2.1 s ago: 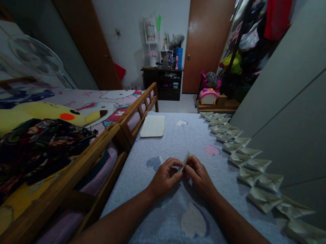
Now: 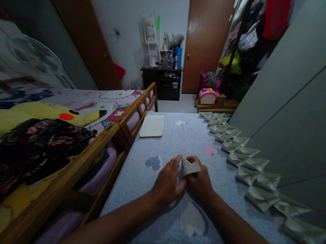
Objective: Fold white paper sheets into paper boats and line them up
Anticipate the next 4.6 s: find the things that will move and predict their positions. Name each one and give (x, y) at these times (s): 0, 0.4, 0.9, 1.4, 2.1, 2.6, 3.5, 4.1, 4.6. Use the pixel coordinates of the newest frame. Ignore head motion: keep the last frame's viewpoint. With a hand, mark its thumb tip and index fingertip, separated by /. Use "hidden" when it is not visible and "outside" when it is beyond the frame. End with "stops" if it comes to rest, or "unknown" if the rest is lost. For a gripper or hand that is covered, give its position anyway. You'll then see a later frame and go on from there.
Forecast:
partly folded white paper: (188, 168) (186, 166) (181, 168) (179, 169) (176, 164) (177, 164) (177, 164) (182, 163) (178, 170)
left hand: (182, 180)/(184, 157) (182, 172)/(186, 155) (180, 167)/(183, 157) (177, 163)/(181, 159) (180, 167)/(177, 153) (180, 171)/(177, 151) (181, 172)/(176, 148) (177, 167)/(183, 164) (181, 165)/(182, 165)
right hand: (187, 170)/(185, 164) (185, 169)/(185, 163) (187, 169)/(182, 166) (187, 170)/(180, 166) (182, 165)/(181, 159) (181, 166)/(182, 159) (180, 167)/(182, 158) (186, 160)/(186, 157) (181, 164)/(180, 168)

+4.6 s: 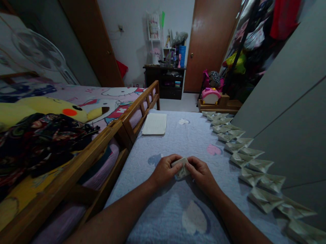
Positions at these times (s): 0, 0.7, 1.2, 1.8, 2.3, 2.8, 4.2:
left hand: (184, 164)/(186, 164) (184, 163)/(179, 163) (182, 167)/(177, 167) (180, 156)/(179, 165) (182, 160)/(179, 165) (178, 162)/(179, 163) (178, 170)/(181, 168)
right hand: (185, 163)/(183, 167) (183, 166)/(185, 174) (182, 168)/(185, 176) (183, 166)/(185, 175) (183, 166)/(185, 174) (188, 163)/(184, 166) (186, 168)/(182, 171)

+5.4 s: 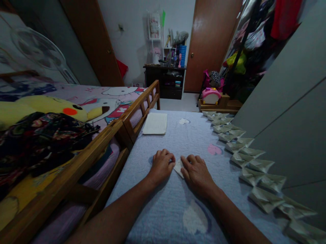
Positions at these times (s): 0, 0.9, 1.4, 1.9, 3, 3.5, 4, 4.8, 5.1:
left hand: (173, 163)/(175, 163) (182, 173)/(187, 164) (182, 173)/(184, 164) (180, 173)/(185, 164) (176, 166)/(175, 168) (175, 162)/(174, 165) (175, 161)/(172, 163) (184, 175)/(186, 172) (186, 180)/(188, 169)
right hand: (183, 168)/(180, 159) (187, 170)/(181, 161) (191, 170)/(186, 167) (194, 172)/(192, 175) (190, 166)/(188, 168) (189, 163)/(188, 166) stops

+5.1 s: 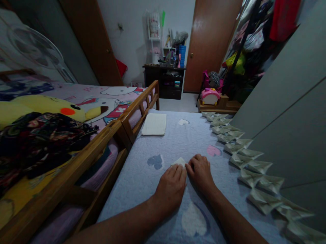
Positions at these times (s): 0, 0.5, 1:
left hand: (185, 182)/(187, 170) (181, 176)/(182, 174) (181, 174)/(181, 174)

